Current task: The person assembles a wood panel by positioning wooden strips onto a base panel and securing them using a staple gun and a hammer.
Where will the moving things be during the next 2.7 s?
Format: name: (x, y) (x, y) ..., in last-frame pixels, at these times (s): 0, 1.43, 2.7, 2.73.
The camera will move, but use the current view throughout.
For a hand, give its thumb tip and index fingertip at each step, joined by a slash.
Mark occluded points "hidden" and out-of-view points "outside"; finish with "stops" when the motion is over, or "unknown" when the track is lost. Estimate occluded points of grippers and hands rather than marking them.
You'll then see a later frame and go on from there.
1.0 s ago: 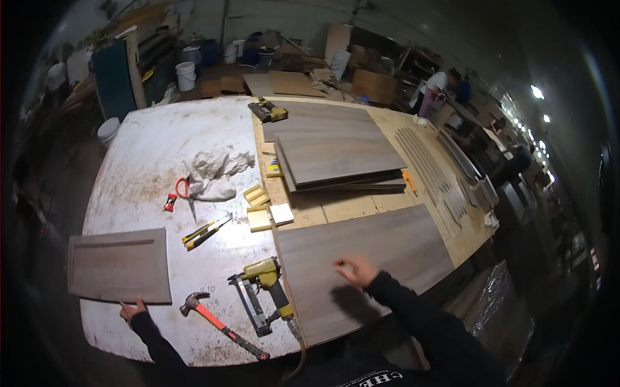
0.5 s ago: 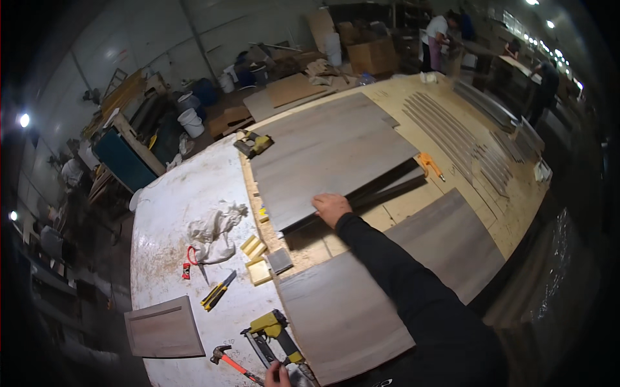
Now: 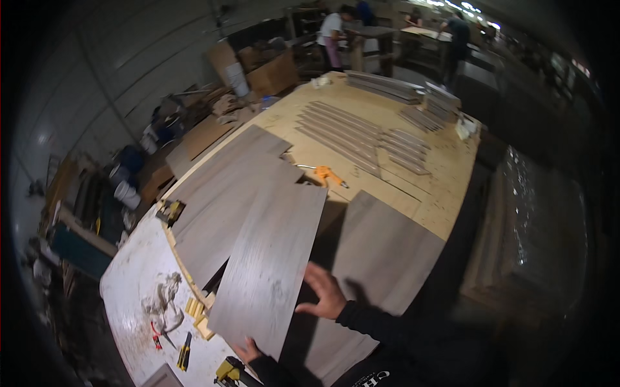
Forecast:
gray wood-grain flat panel: (269, 263) (333, 288) (356, 276) (356, 276)
short mitered wooden strip: (409, 166) (409, 166) (367, 249) (370, 248)
left hand: (245, 337)/(230, 335) (297, 339)/(277, 334) (388, 263)/(362, 260) (391, 259)/(364, 259)
right hand: (300, 302)/(307, 272) (408, 193)/(419, 180) (397, 238)/(392, 236) (396, 239)/(390, 234)

